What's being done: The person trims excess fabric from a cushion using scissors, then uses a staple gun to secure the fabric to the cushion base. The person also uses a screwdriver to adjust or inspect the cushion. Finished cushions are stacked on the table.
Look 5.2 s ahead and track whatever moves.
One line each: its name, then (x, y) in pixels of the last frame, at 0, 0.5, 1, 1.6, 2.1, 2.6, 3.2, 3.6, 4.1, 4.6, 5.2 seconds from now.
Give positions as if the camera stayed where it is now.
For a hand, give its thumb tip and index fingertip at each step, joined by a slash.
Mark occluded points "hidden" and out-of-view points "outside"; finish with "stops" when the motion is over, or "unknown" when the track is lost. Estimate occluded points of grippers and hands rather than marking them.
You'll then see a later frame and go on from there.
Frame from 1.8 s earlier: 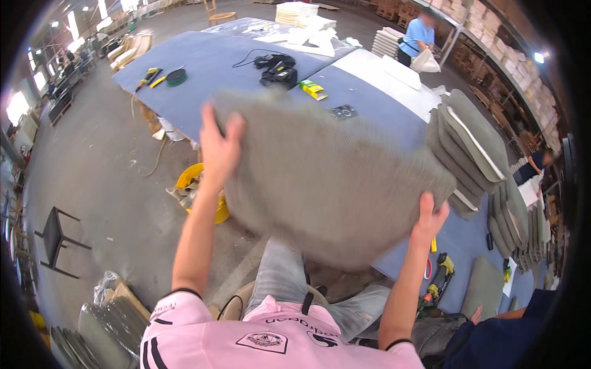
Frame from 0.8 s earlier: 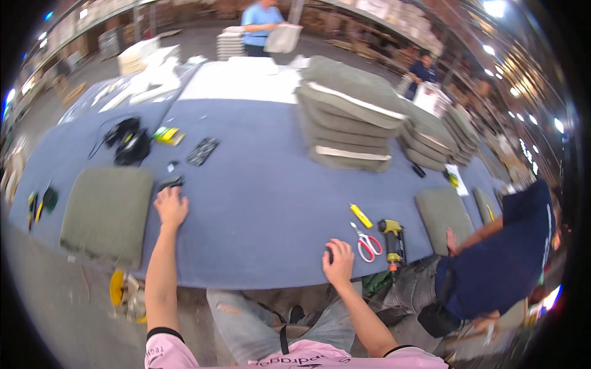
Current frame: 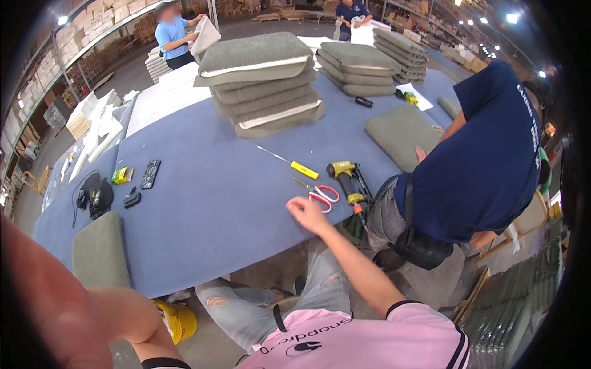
gray-green cushion with open cover: (255, 57) (255, 57) (255, 57) (255, 69) (244, 80) (167, 259) (301, 162) (296, 217) (208, 251) (201, 260) (204, 255)
long yellow-handled screwdriver: (291, 163) (291, 163) (291, 163) (291, 163) (291, 163) (291, 163) (291, 163) (291, 163) (280, 165) (251, 239) (233, 276)
right hand: (288, 207)/(288, 205) (309, 212)/(308, 210) (320, 218)/(317, 207) (319, 226)/(314, 210) (317, 207)/(322, 189) (234, 258)/(218, 208) (358, 214)/(356, 198) (343, 216)/(328, 213) (291, 184)/(295, 178) (268, 253)/(256, 235) (249, 283)/(229, 272)

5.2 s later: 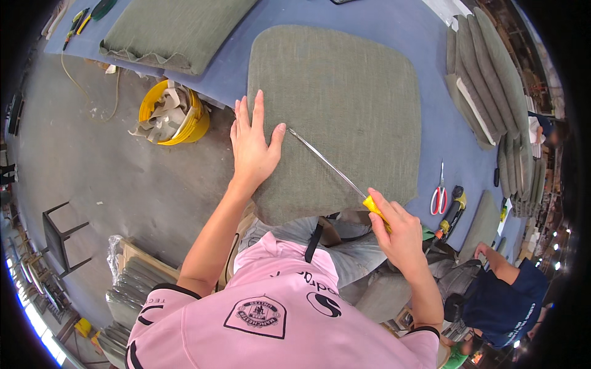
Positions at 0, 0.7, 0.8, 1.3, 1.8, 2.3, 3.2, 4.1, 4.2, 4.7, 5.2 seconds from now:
gray-green cushion with open cover: (334, 123) (330, 116) (330, 115) (330, 119) (329, 116) (328, 113) (336, 126) (350, 130) (350, 130) (350, 128) (345, 118)
long yellow-handled screwdriver: (344, 177) (348, 171) (349, 170) (333, 174) (348, 167) (356, 165) (327, 184) (305, 204) (324, 203) (392, 187) (399, 180)
left hand: (280, 127)/(258, 94) (283, 130)/(258, 93) (283, 131)/(258, 94) (278, 129)/(258, 94) (279, 131)/(260, 94) (278, 133)/(260, 96) (280, 129)/(257, 91) (248, 124)/(251, 110) (193, 110)/(195, 94) (334, 143)/(350, 128) (332, 146)/(346, 136)
right hand: (372, 217)/(372, 190) (388, 213)/(382, 181) (389, 211)/(382, 180) (359, 217)/(359, 191) (388, 206)/(382, 178) (395, 202)/(383, 164) (346, 225)/(356, 210) (329, 222)/(314, 235) (343, 235)/(338, 222) (406, 224)/(414, 205) (424, 228)/(431, 197)

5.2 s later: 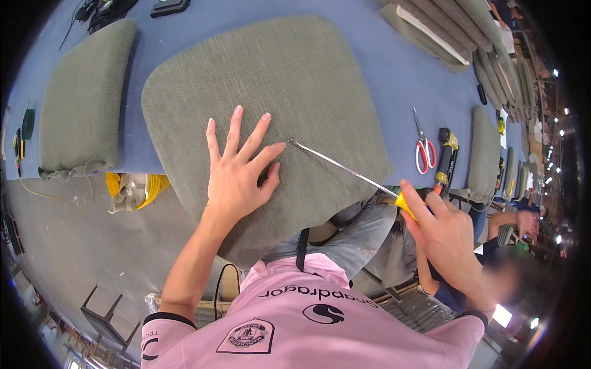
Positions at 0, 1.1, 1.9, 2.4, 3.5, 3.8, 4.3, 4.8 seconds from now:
gray-green cushion with open cover: (266, 132) (282, 142) (290, 154) (281, 140) (273, 127) (269, 122) (269, 130) (260, 95)
long yellow-handled screwdriver: (357, 175) (326, 197) (324, 204) (387, 164) (361, 181) (359, 163) (405, 150) (440, 133)
left hand: (268, 167)/(278, 149) (268, 159)/(278, 139) (216, 159)/(212, 154) (297, 146)/(311, 122) (332, 120)/(327, 100) (340, 117)/(337, 89) (145, 152)/(138, 141) (208, 219)/(187, 184)
right hand: (407, 218)/(403, 185) (342, 230)/(339, 228) (355, 241)/(356, 228) (410, 203)/(416, 182) (373, 195)/(359, 211) (373, 181)/(362, 197) (412, 175)/(413, 168) (398, 89)/(383, 78)

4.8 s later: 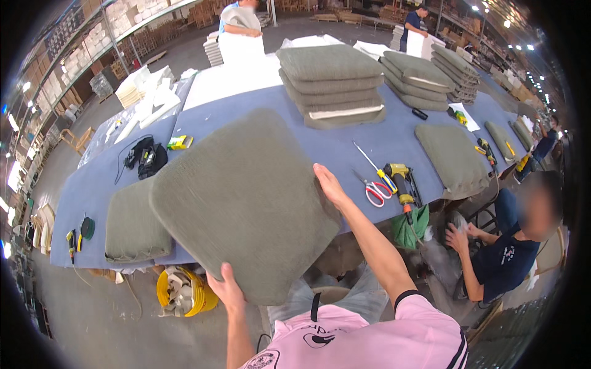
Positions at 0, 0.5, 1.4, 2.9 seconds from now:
gray-green cushion with open cover: (246, 205) (300, 188) (299, 215) (300, 221)
left hand: (225, 263)/(215, 255) (265, 273)/(244, 255) (236, 266)/(235, 270) (247, 278)/(244, 292)
right hand: (316, 166)/(314, 166) (357, 141)/(352, 138) (378, 240)/(377, 239) (372, 242)/(366, 244)

